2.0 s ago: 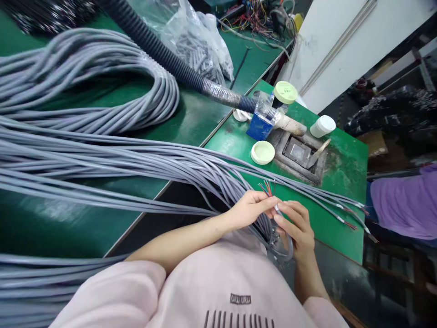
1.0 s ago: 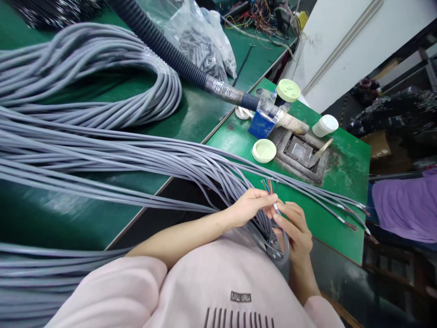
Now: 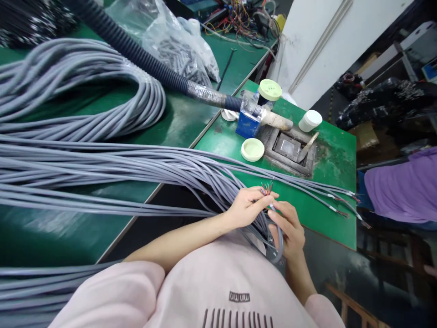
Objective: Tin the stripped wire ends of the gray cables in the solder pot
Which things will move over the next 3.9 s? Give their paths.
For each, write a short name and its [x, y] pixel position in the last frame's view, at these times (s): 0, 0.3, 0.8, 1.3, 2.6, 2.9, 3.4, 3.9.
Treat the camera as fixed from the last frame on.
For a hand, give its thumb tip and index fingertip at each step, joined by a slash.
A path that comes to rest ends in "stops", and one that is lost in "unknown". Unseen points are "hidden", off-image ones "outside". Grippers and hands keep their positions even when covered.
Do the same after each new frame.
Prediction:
gray cable with stripped wire ends: [280, 237] [292, 246] hidden hidden hidden hidden hidden hidden
gray cable with stripped wire ends: [314, 197] [314, 197] [312, 196] [295, 206] [270, 228] [268, 228] stops
left hand: [274, 197]/[273, 209] [288, 216]/[295, 204] [263, 177]/[265, 172] [271, 202]/[272, 203] [274, 187]/[272, 186] [272, 185]/[271, 184] [272, 185]/[269, 185] [272, 191]/[270, 187]
right hand: [271, 226]/[270, 215] [285, 236]/[286, 227] [291, 242]/[288, 233] [336, 213]/[327, 194] [271, 212]/[262, 213] [269, 213]/[260, 213] stops

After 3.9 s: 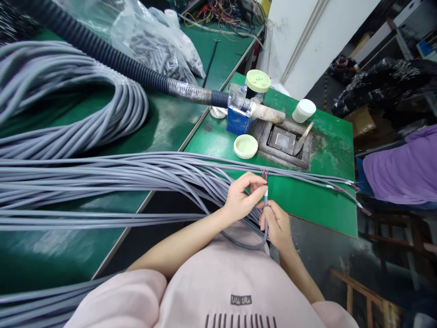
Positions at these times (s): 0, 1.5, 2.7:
gray cable with stripped wire ends: [266, 223] [271, 217] [274, 202]
left hand: [267, 188]/[265, 184] [272, 201]/[276, 201] [242, 165]/[245, 171]
right hand: [265, 207]/[256, 209] [276, 195]/[262, 191] [253, 168]/[253, 175]

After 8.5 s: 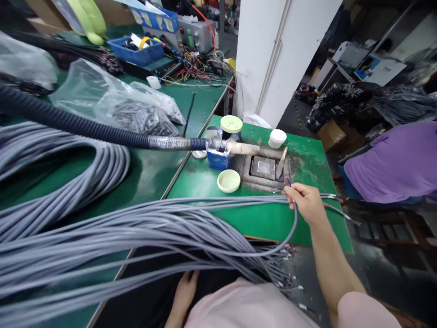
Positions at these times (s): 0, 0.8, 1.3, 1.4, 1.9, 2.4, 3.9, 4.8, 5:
gray cable with stripped wire ends: [296, 219] [273, 285] [254, 267] [254, 267] [257, 276] [257, 278] [247, 278] [264, 184] [261, 180]
left hand: [204, 273]/[204, 272] [258, 251]/[257, 244] [250, 246]/[258, 233] [251, 248]/[258, 244] [266, 270]/[265, 267] [265, 270]/[260, 268] [237, 242]/[243, 234] [186, 219]/[189, 214] [186, 219]/[190, 214]
right hand: [285, 187]/[288, 200] [262, 254]/[259, 253] [251, 248]/[247, 221] [252, 249]/[247, 230] [285, 220]/[279, 227] [279, 224]/[275, 233] [247, 259]/[233, 263] [230, 168]/[228, 166] [229, 168]/[226, 167]

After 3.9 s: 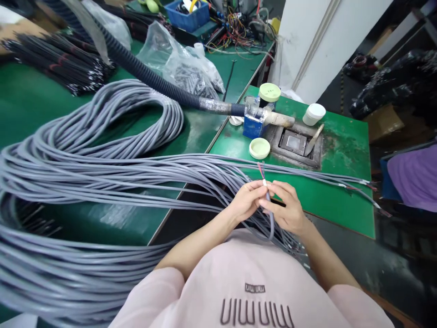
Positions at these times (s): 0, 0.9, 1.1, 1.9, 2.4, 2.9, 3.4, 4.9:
gray cable with stripped wire ends: [271, 217] [298, 150] [295, 146] [326, 140] [320, 140] [339, 152] [261, 206] [254, 224]
left hand: [268, 188]/[271, 188] [226, 168]/[228, 165] [226, 168]/[229, 165] [222, 168]/[223, 166] [225, 169]/[227, 167] [229, 170]/[230, 168] [254, 179]/[264, 189] [254, 198]/[266, 200]
right hand: [271, 207]/[262, 204] [268, 131]/[265, 131] [266, 132]/[263, 132] [316, 124]/[311, 125] [310, 126]/[307, 128] [320, 137]/[312, 132] [262, 208]/[249, 205] [254, 229]/[245, 231]

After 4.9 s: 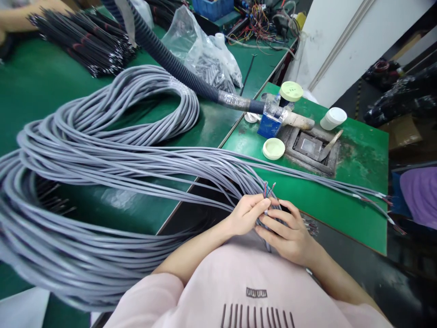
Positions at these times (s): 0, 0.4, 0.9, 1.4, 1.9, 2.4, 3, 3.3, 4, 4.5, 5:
gray cable with stripped wire ends: [266, 228] [286, 240] [294, 246] hidden hidden hidden hidden hidden hidden hidden hidden
gray cable with stripped wire ends: hidden hidden [330, 183] [318, 196] [348, 232] [285, 213] [278, 209] [284, 210] [281, 212] [283, 210] [285, 192]
left hand: [270, 201]/[280, 204] [284, 203]/[288, 205] [281, 178]/[280, 174] [290, 193]/[289, 188] [287, 204]/[288, 198] [283, 195]/[285, 194] [265, 180]/[263, 181] [271, 185]/[270, 186] [269, 184]/[270, 184] [273, 190]/[271, 191] [280, 192]/[279, 187]
right hand: [265, 232]/[256, 234] [290, 232]/[279, 229] [288, 251]/[281, 238] [357, 198]/[347, 194] [387, 221]/[384, 206] [281, 220]/[272, 215] [276, 214]/[271, 216] [280, 207]/[272, 200] [277, 204]/[267, 206] [277, 205]/[275, 191] [283, 190]/[284, 179]

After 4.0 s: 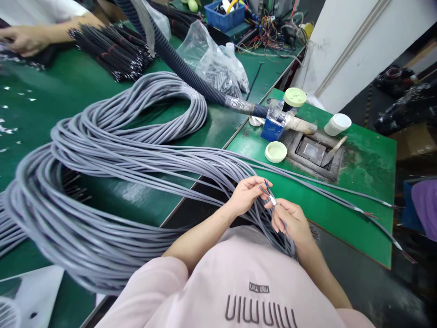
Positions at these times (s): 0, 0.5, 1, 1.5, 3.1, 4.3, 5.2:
gray cable with stripped wire ends: [279, 213] [281, 210] [283, 194] [285, 196] [304, 207] [324, 201] [327, 201]
left hand: [267, 185]/[269, 185] [271, 190]/[270, 192] [277, 192]/[278, 189] [278, 198]/[280, 191] [252, 166]/[252, 165] [248, 170]/[249, 168] [248, 170]/[249, 168]
right hand: [275, 205]/[266, 207] [275, 206]/[273, 192] [282, 192]/[283, 182] [284, 195]/[283, 184] [291, 148]/[301, 155] [312, 144]/[319, 152] [320, 151]/[321, 156]

